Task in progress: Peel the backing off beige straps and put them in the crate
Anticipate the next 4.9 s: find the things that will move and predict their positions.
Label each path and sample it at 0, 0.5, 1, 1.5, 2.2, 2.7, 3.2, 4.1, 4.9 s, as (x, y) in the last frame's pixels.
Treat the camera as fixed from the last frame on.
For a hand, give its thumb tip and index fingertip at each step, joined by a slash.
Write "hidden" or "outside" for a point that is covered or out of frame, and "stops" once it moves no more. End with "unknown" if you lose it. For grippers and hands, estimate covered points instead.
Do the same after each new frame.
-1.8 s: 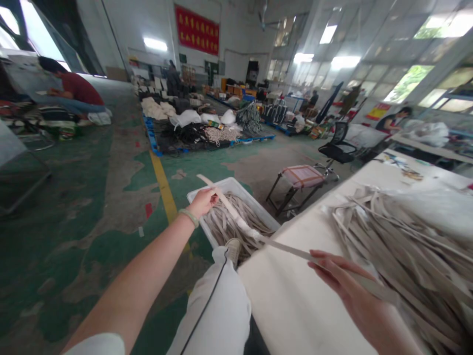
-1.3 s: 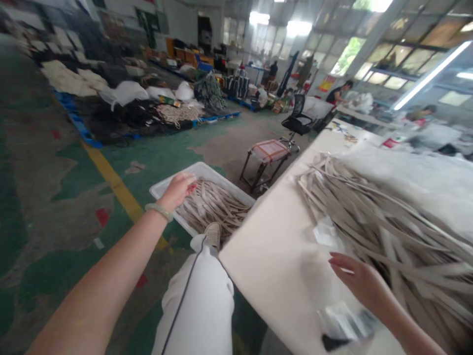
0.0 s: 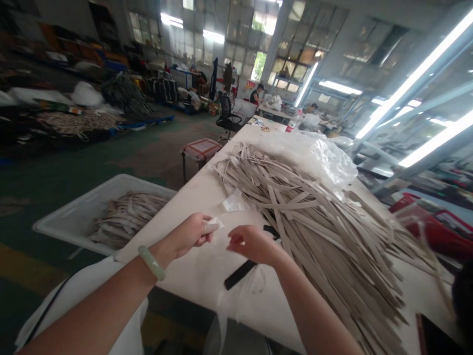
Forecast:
beige strap: hidden hidden hidden (307, 199) (253, 199) (241, 206) (246, 232) (234, 244) (215, 256)
clear plastic sleeve: (220, 261) (210, 239) (216, 261) (205, 255) (210, 269) (206, 273) (167, 301) (167, 295) (181, 295)
left hand: (220, 225)/(216, 228) (215, 210)/(219, 208) (224, 218)/(216, 223) (226, 226)/(219, 235) (235, 244)/(225, 247) (230, 247)/(224, 253) (203, 299)/(191, 293) (219, 269)/(208, 265) (230, 252)/(236, 246)
right hand: (223, 258)/(224, 246) (216, 222)/(216, 225) (220, 229)/(219, 234) (318, 203)/(314, 202) (240, 211)/(242, 218) (233, 216)/(226, 221) (239, 223)/(223, 228) (254, 209)/(242, 221) (247, 217)/(231, 231)

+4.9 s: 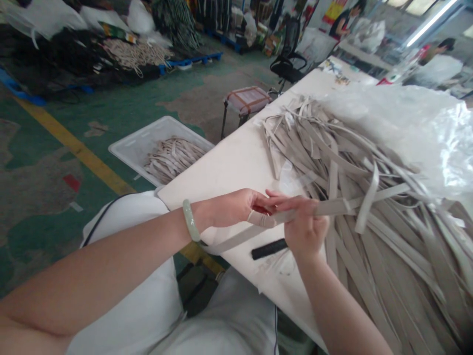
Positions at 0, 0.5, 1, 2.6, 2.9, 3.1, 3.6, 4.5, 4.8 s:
beige strap: (255, 231) (263, 179) (227, 283) (163, 150) hidden hidden hidden hidden hidden
clear plastic sleeve: (211, 248) (294, 164) (254, 283) (138, 143) hidden hidden hidden hidden hidden
clear plastic sleeve: hidden hidden hidden hidden hidden (278, 185) (281, 186) (275, 187) (267, 197)
left hand: (275, 234)/(281, 227) (266, 188)/(270, 203) (303, 218)/(297, 207) (113, 115)/(122, 129) unknown
right hand: (316, 200)/(283, 209) (319, 246)/(301, 230) (329, 214)/(311, 209) (194, 142)/(202, 149) (231, 167)/(238, 166) (271, 189)/(274, 180) (278, 210)/(270, 201) (277, 240)/(271, 242) (325, 256)/(329, 258)

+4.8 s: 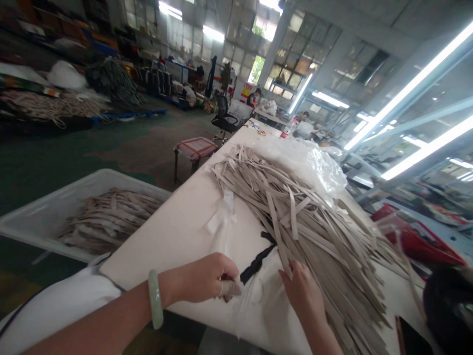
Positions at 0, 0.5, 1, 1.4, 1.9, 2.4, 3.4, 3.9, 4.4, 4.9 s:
beige strap: (279, 242) (291, 218) (273, 202) (272, 200) (272, 215) (286, 256) (295, 264) (301, 269) (302, 262) (277, 266)
clear plastic sleeve: (224, 235) (225, 226) (223, 214) (225, 214) (224, 215) (219, 215) (206, 236) (196, 238) (181, 245) (116, 263)
left hand: (238, 292)/(227, 301) (237, 279)/(234, 278) (234, 259)/(231, 259) (237, 257)/(231, 257) (234, 274)/(223, 270) (235, 270)/(232, 277) (246, 308)/(251, 322) (235, 314)/(223, 336) (247, 319)/(210, 308) (231, 297)/(212, 297)
right hand: (282, 270)/(285, 271) (292, 248)/(285, 251) (251, 224)/(258, 230) (248, 224)/(254, 227) (261, 219)/(251, 241) (278, 245)/(252, 235) (298, 303)/(293, 305) (240, 297)/(270, 314) (273, 271)/(261, 292) (254, 256)/(256, 281)

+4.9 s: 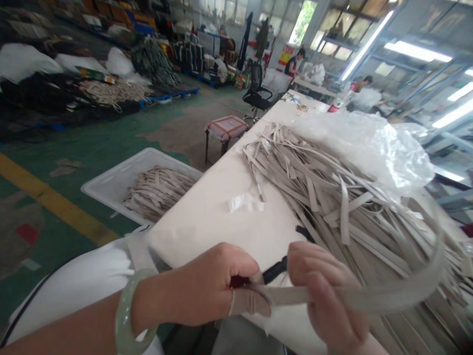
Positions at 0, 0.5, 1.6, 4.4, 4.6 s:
beige strap: (347, 298) (292, 267) (268, 195) hidden hidden
clear plastic sleeve: (148, 247) (190, 303) (260, 197) hidden hidden
clear plastic sleeve: hidden hidden hidden (246, 218) (256, 212)
left hand: (271, 314)/(246, 303) (252, 285)/(236, 286) (250, 212)/(249, 228) unknown
right hand: (307, 273)/(307, 304) (310, 239)/(281, 264) unknown

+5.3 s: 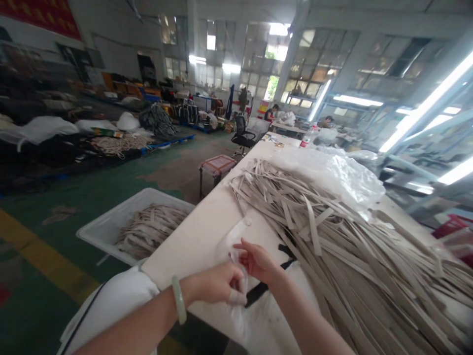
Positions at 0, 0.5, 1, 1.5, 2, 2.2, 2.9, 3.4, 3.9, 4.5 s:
beige strap: hidden hidden hidden hidden (311, 223) (312, 223) (282, 209) (268, 211) (254, 241) (257, 243)
clear plastic sleeve: (235, 266) (236, 265) (232, 270) (236, 277) (214, 284) (217, 295) (218, 283) (208, 299) (181, 300) (184, 304)
left hand: (244, 307)/(238, 303) (241, 308)/(234, 304) (231, 228)/(231, 229) (229, 228)/(230, 224) (239, 260)/(223, 259) (240, 274)/(222, 268) (239, 270)/(226, 264) (242, 269)/(233, 274) (234, 271)/(228, 277) (234, 275)/(219, 279)
right hand: (240, 240)/(236, 245) (241, 228)/(241, 225) (236, 240)/(237, 240) (250, 253)/(253, 255) (301, 238)/(307, 237) (307, 230)/(315, 233) (251, 237)/(257, 235) (251, 229)/(241, 235) (235, 247)/(221, 243) (270, 221)/(252, 222)

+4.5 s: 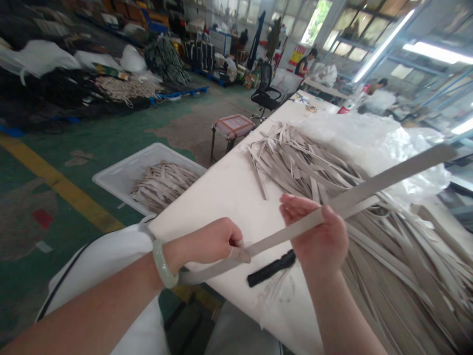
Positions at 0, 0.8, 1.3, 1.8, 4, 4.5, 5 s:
beige strap: (292, 231) (255, 247) (249, 262) (258, 185) hidden hidden hidden
beige strap: hidden hidden hidden hidden (255, 174) (245, 199) (361, 231)
clear plastic sleeve: (194, 278) (214, 284) (226, 285) (276, 189) hidden hidden hidden
left hand: (255, 260)/(235, 258) (260, 253)/(251, 254) (257, 294)/(261, 276) (249, 203)/(249, 207) (151, 158)/(155, 161) (224, 208)/(227, 207) (285, 209)/(284, 205)
right hand: (319, 207)/(290, 204) (294, 212)/(270, 208) (328, 198)/(309, 200) (265, 270)/(242, 259) (258, 193)/(266, 188) (269, 249)/(266, 253) unknown

